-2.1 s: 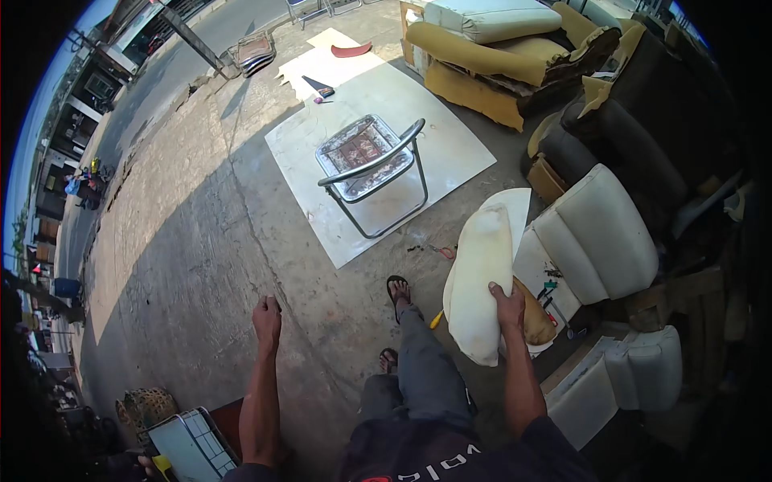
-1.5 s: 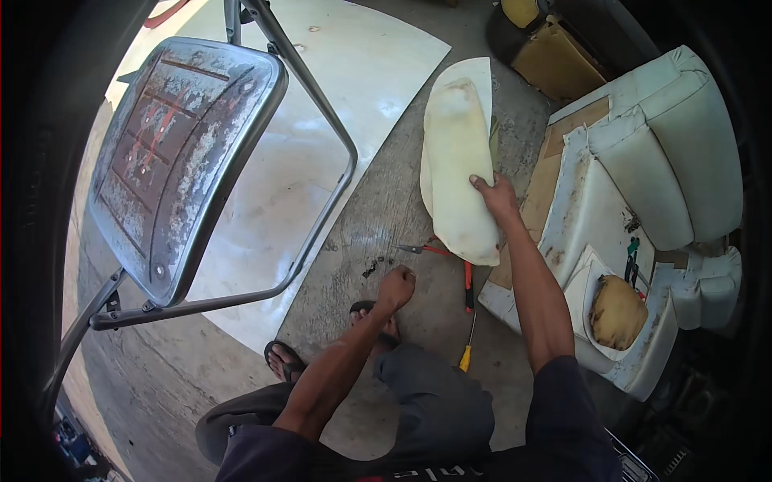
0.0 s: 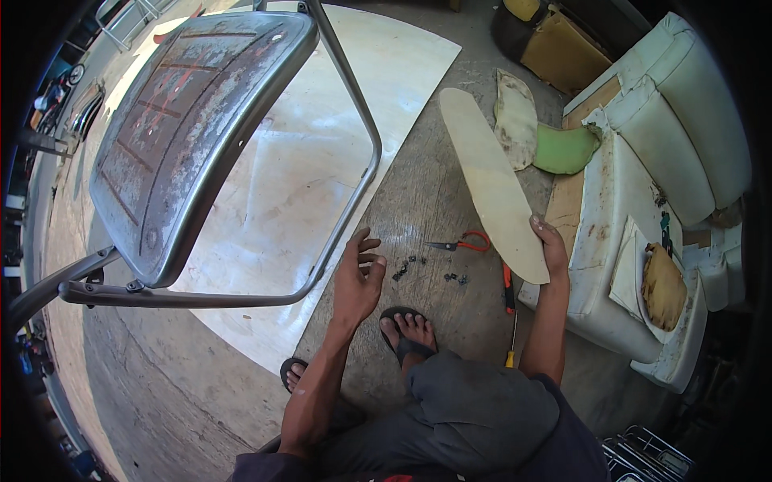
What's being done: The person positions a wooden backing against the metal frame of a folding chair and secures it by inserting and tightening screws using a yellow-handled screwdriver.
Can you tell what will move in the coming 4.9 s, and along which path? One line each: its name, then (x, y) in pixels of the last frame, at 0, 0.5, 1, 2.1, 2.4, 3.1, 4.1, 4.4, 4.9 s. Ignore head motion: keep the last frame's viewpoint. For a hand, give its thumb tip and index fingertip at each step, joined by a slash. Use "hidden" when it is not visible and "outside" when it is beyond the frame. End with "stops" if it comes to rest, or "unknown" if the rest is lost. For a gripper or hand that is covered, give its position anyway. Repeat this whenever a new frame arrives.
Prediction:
curved plywood backrest panel: (492, 183) (445, 263) (360, 193) (386, 225) (377, 226) stops
small dark screw: (462, 280) (462, 280) (462, 280) (466, 285) (431, 277) (414, 276) (426, 286) stops
left hand: (384, 262)/(366, 230) (347, 260)/(342, 244) (308, 225)/(301, 223) (335, 241)/(326, 231) (397, 273)/(394, 261) (402, 269)/(406, 264) (414, 283)/(415, 290) stops
right hand: (532, 218)/(517, 217) (512, 292)/(498, 291) (466, 281)/(466, 270) (465, 288)/(467, 281) (430, 283)/(430, 273) (418, 281)/(419, 270) (424, 290)/(426, 289) stops

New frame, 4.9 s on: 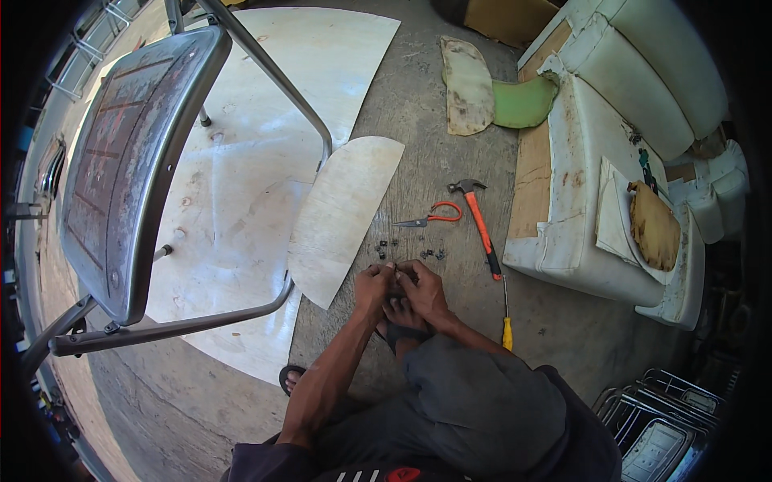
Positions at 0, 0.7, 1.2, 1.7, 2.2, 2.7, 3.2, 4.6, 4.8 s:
curved plywood backrest panel: (341, 217) (345, 213) (429, 135) hidden hidden hidden hidden hidden hidden
left hand: (392, 264)/(396, 272) (316, 274)/(289, 284) (206, 286)/(203, 246) unknown
right hand: (402, 274)/(403, 266) (402, 254)/(402, 250) (440, 196)/(440, 190) (380, 211)/(377, 204) (377, 205)/(369, 199) unknown

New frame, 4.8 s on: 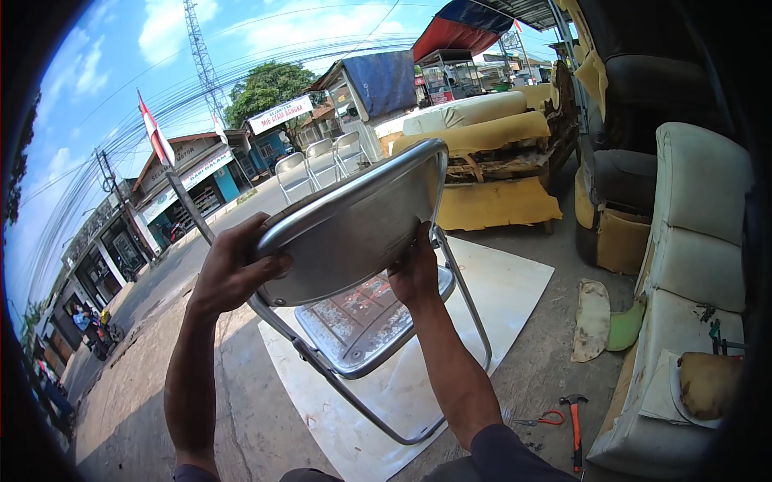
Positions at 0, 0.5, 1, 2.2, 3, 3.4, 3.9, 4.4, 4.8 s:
curved plywood backrest panel: hidden hidden hidden hidden (363, 215) (352, 220) (343, 222) (316, 191) (359, 191)
left hand: (288, 261)/(286, 240) (284, 263)/(283, 241) (278, 276)/(282, 245) (295, 280)/(292, 258) (331, 350)/(334, 293) (332, 334)/(329, 286) (312, 332)/(310, 293) (279, 359)/(301, 304) (313, 356)/(309, 345)
right hand: (430, 223)/(402, 214) (431, 218)/(405, 212) (435, 215)/(413, 211) (439, 268)/(431, 265) (484, 264)/(479, 249) (475, 260)/(474, 247) (311, 266)/(335, 233) (259, 264)/(285, 253) (236, 258)/(273, 245)

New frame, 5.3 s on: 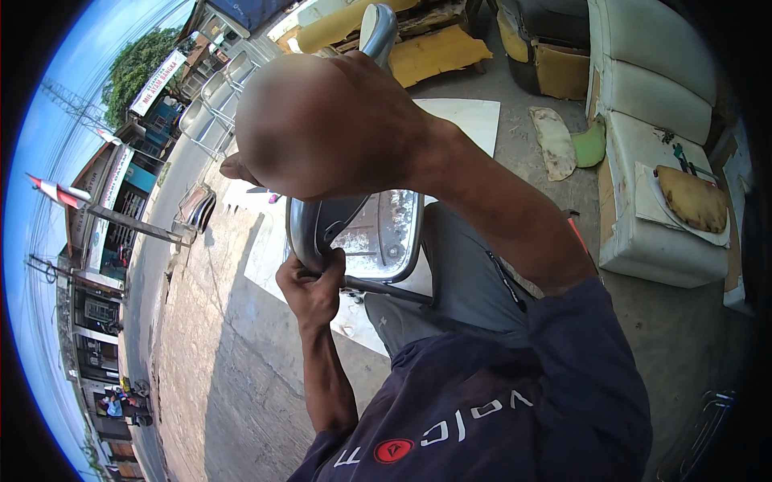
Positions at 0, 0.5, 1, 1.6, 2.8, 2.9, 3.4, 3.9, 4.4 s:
curved plywood backrest panel: (368, 30) hidden hidden hidden (329, 131) (347, 132) (355, 132) (360, 127) (360, 123)
yellow-handled screwdriver: hidden (611, 308) (611, 308) (611, 308) (614, 314) (601, 314) (480, 302) (440, 297) (441, 298)
small dark screw: hidden (392, 177) (328, 248) hidden hidden hidden hidden hidden hidden
left hand: (337, 252)/(333, 255) (335, 251)/(334, 259) (323, 250)/(321, 266) (318, 252)/(312, 276) (336, 255)/(331, 262) (346, 255)/(337, 258) (356, 249)/(340, 240) (357, 248)/(341, 232) (361, 247)/(343, 229)
right hand: (245, 172)/(263, 145) (399, 185)/(389, 161) (341, 251)/(337, 237) (337, 248)/(332, 232) (604, 318)/(616, 309) (603, 321)/(610, 316) (495, 326)/(499, 293) (459, 328)/(455, 295) (461, 332)/(454, 295)

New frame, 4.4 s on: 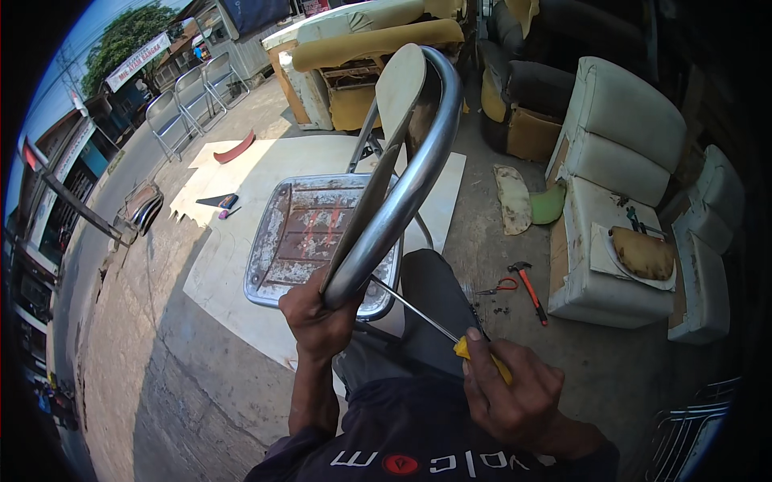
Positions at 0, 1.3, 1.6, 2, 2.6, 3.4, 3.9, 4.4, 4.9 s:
curved plywood backrest panel: (386, 157) (390, 143) (405, 148) (404, 141) (401, 146) (383, 155) (385, 161) (377, 162) (382, 154)
yellow-handled screwdriver: (450, 336) (453, 337) (466, 334) (461, 336) (460, 333) (444, 335) (452, 333) (439, 343) (440, 340)
left hand: (363, 282)/(347, 261) (367, 280)/(359, 255) (368, 283)/(364, 257) (363, 289)/(362, 260) (361, 290)/(359, 261) (351, 286)/(346, 252) (351, 286)/(348, 256) (349, 288)/(346, 271) (350, 285)/(344, 257)
right hand: (473, 365)/(475, 332) (466, 374)/(471, 346) (476, 367)/(474, 341) (468, 364)/(475, 334) (477, 364)/(480, 333) (462, 367)/(471, 341) (471, 362)/(477, 341) (453, 375)/(452, 356) (457, 372)/(465, 348)

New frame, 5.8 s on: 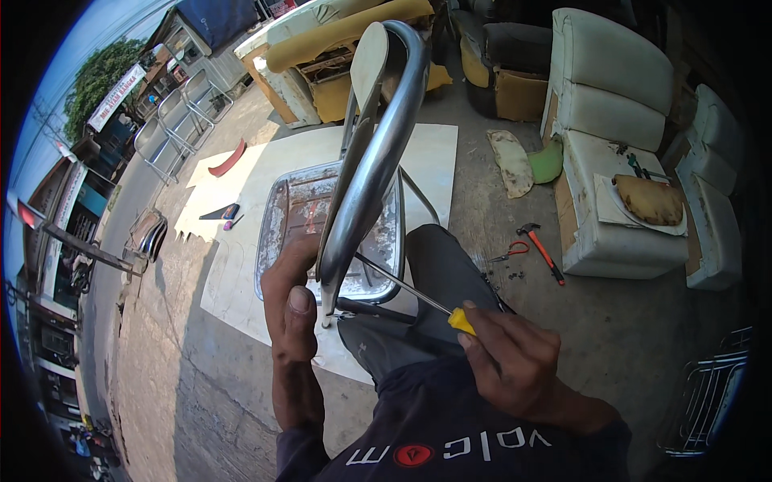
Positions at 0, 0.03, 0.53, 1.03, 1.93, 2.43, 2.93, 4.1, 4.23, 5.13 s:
curved plywood backrest panel: (358, 139) (356, 139) (334, 126) (329, 123) (296, 129) (267, 133) hidden (270, 145) stops
yellow-handled screwdriver: (444, 311) (441, 313) (436, 316) (438, 317) (474, 275) (498, 247) (525, 252) (513, 286) (496, 318) (495, 321)
small dark screw: hidden hidden hidden hidden hidden hidden hidden (482, 279) (461, 291) (309, 246)
left hand: (305, 294)/(326, 230) (300, 295)/(324, 227) (269, 302)/(306, 229) (283, 309)/(300, 228) (326, 295)/(280, 260) (318, 316)/(279, 280) (321, 325)/(273, 284) (468, 288)/(460, 269) (462, 299)/(456, 280) (306, 262)/(295, 239)
right hand: (475, 336)/(475, 299) (471, 340)/(469, 300) (465, 350)/(457, 317) (468, 342)/(462, 299) (498, 296)/(484, 280) (512, 259)/(501, 251) (517, 261)/(519, 251) (483, 285)/(485, 267) (462, 309)/(464, 281) (489, 341)/(484, 303)

